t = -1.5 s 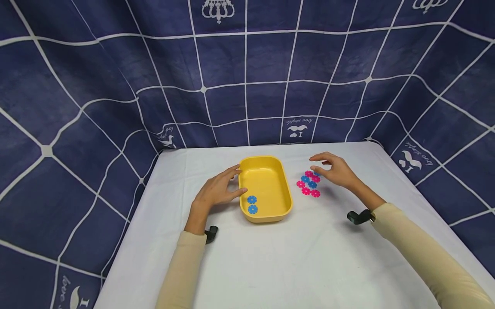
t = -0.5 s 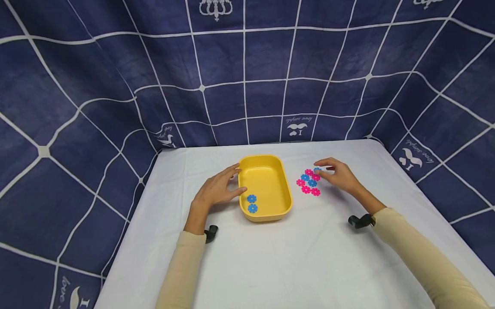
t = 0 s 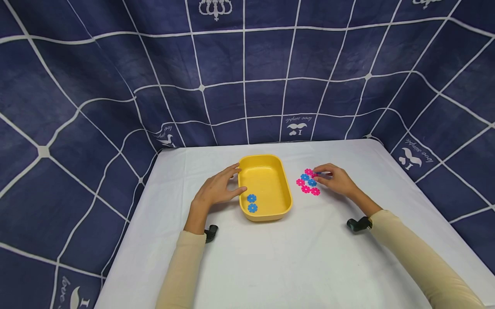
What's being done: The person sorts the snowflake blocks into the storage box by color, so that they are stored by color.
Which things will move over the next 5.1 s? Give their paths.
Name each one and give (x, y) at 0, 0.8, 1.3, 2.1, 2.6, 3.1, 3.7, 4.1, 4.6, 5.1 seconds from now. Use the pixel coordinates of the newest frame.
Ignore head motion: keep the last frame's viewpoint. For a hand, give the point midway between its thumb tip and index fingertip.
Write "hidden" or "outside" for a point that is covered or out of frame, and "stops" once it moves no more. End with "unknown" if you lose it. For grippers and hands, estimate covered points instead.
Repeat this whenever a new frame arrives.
blue snowflake block: (312, 183) (311, 183) (311, 182) (312, 182) (314, 176) (316, 169) (317, 161) (312, 162) (304, 166) (293, 169)
right hand: (314, 176) (312, 183) (312, 184) (312, 184) (314, 177) (317, 169) (317, 162) (313, 163) (304, 167) (293, 170)

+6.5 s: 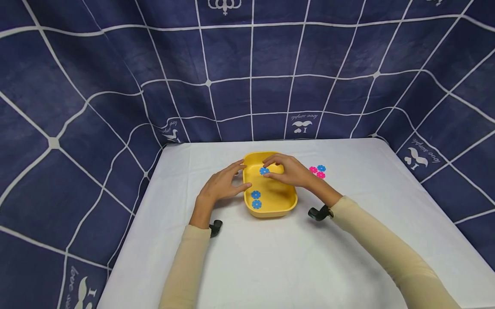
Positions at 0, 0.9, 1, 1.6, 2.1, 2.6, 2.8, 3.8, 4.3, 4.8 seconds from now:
blue snowflake block: (264, 171) (258, 178) (257, 179) (254, 183) (253, 182) (254, 184) stops
right hand: (261, 173) (255, 180) (254, 181) (251, 184) (250, 183) (250, 186) (251, 187) (251, 186) (253, 182) (258, 173)

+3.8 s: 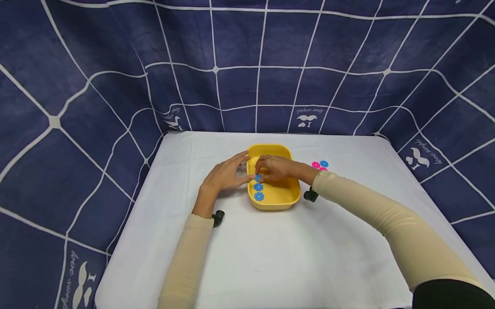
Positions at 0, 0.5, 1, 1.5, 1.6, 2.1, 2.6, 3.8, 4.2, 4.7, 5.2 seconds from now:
right hand: (255, 179) (258, 175) (264, 167) (274, 163) (278, 162) (297, 159) (308, 157) (317, 158) (316, 161) (314, 166) (312, 169)

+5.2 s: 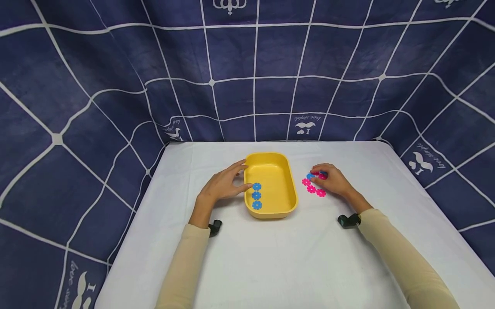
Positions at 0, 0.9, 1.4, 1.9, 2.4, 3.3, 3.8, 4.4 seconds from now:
blue snowflake block: (310, 177) (309, 177) (311, 177) (311, 176) (311, 173) (311, 166) (308, 164) (298, 161)
right hand: (311, 176) (310, 178) (311, 179) (311, 179) (311, 175) (312, 167) (309, 166) (298, 163)

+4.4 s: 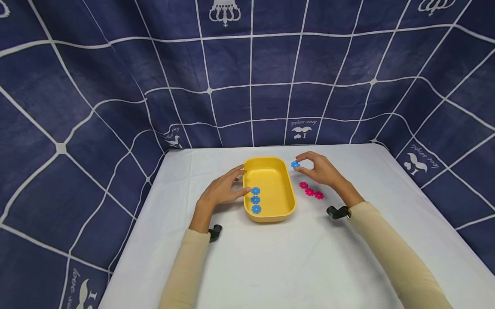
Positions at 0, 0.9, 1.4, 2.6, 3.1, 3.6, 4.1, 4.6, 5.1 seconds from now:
blue snowflake block: (295, 164) (278, 163) (268, 163) (255, 164) (251, 174) (251, 180) stops
right hand: (295, 166) (276, 164) (266, 164) (252, 165) (249, 175) (250, 182) stops

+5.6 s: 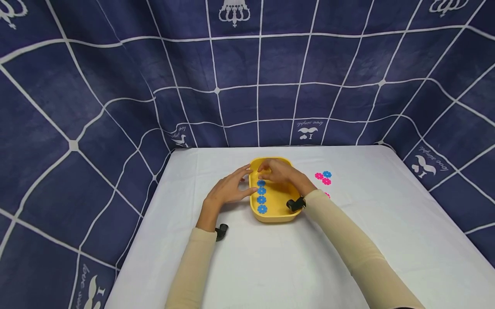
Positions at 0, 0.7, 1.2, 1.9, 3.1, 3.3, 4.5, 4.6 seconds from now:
right hand: (256, 176) (255, 167) (256, 165) (272, 162) (311, 160) (317, 161) (331, 165) (330, 167)

